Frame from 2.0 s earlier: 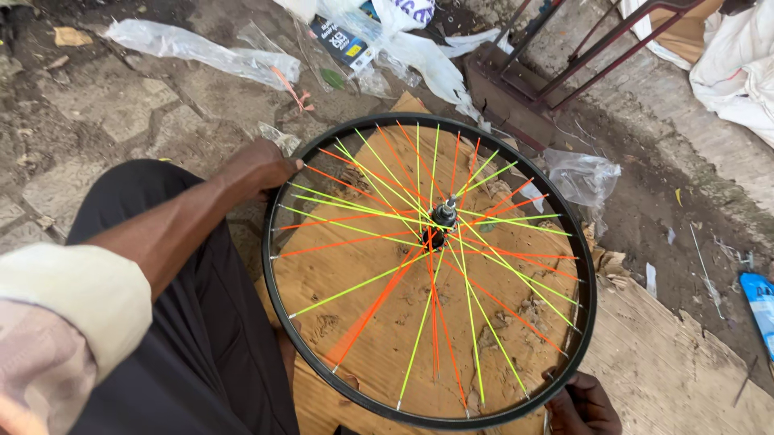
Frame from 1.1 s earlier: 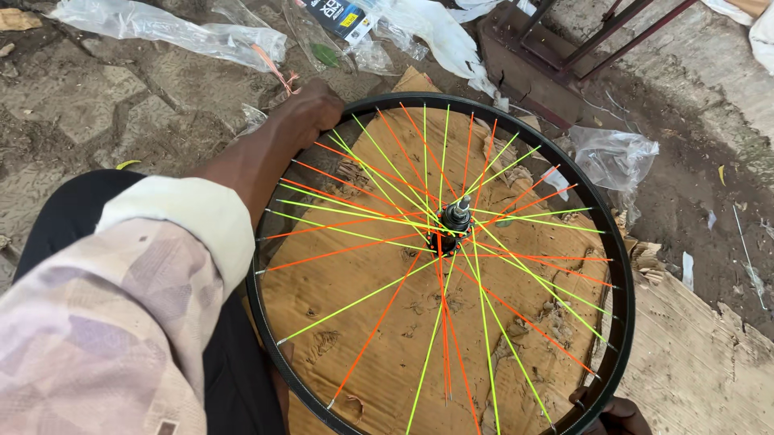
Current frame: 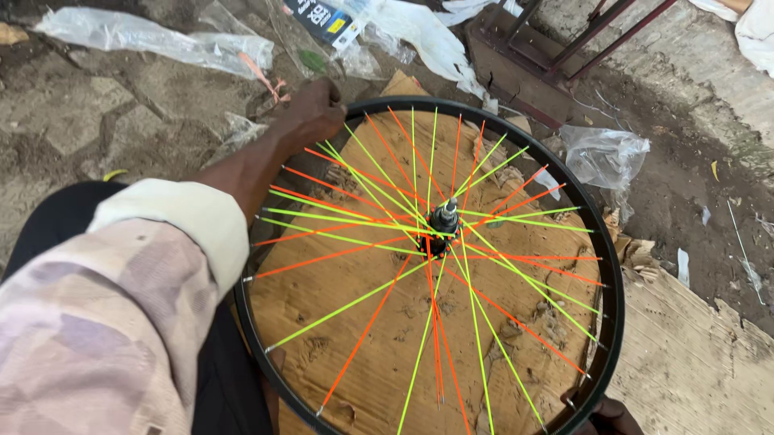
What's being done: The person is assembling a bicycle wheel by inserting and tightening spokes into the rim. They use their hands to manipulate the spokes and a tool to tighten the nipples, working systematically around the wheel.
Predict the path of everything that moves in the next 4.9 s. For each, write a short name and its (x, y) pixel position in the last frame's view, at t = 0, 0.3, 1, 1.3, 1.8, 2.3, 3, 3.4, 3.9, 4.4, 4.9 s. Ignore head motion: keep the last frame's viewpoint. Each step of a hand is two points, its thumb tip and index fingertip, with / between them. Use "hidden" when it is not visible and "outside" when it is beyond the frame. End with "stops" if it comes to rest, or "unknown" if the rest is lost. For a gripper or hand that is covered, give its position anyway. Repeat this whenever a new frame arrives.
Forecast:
bicycle wheel with orange and yellow spokes: (429, 266) (429, 256) (431, 255) (430, 263) (429, 257) (425, 256) (422, 248) (424, 253) (424, 258) (423, 253) (416, 249)
left hand: (339, 107)/(335, 102) (372, 92)/(386, 93) (405, 113)/(413, 103) (430, 111)/(433, 106) (431, 104)/(430, 98) (484, 134)/(479, 116) (489, 113)/(489, 107) (461, 230)/(474, 198) (387, 223)/(407, 204) (419, 251)/(410, 237) (433, 259)/(437, 237)
right hand: (576, 413)/(582, 402) (575, 415)/(581, 405) (580, 426)/(587, 416) (579, 425)/(588, 418) (578, 425)/(587, 418) (577, 424)/(585, 416) (578, 384)/(583, 369) (574, 374)/(575, 365) (578, 378)/(584, 368) (574, 374)/(581, 365) (568, 369)/(575, 360)

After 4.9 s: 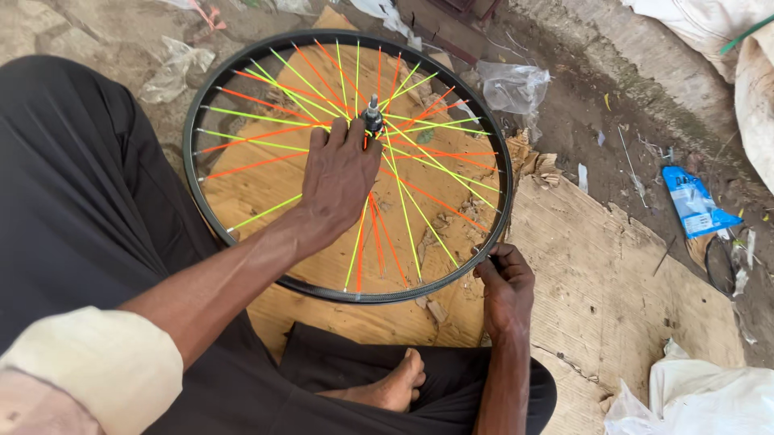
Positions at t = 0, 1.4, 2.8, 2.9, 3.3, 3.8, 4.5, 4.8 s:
bicycle wheel with orange and yellow spokes: (350, 162) (338, 163) (336, 171) (338, 173) (330, 170) (335, 172) (321, 159) (334, 165)
left hand: (362, 167)/(365, 148) (426, 184)/(373, 162) (455, 246)/(462, 240) (461, 253)/(463, 240) (474, 241)/(470, 231) (467, 240)/(469, 223) (469, 241)/(474, 214) (439, 252)/(449, 237)

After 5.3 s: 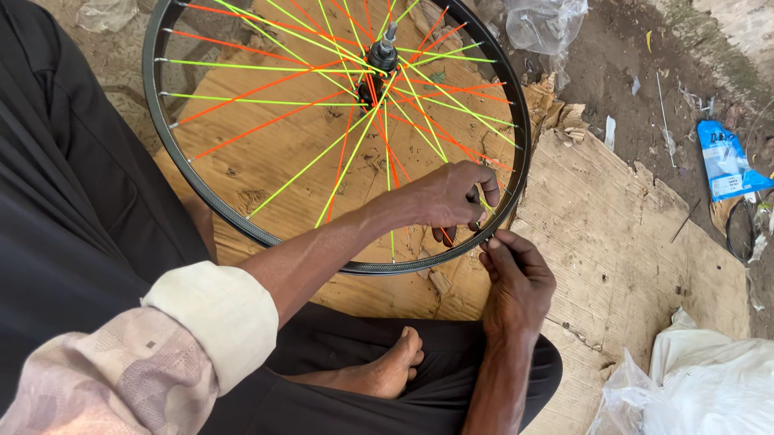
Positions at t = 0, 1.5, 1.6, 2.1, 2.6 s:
left hand: (474, 217)/(484, 206) (478, 224)/(482, 207) (483, 231)/(486, 207) (497, 225)/(497, 198) (488, 223)/(491, 193)
right hand: (496, 243)/(500, 233) (479, 240)/(486, 235) stops

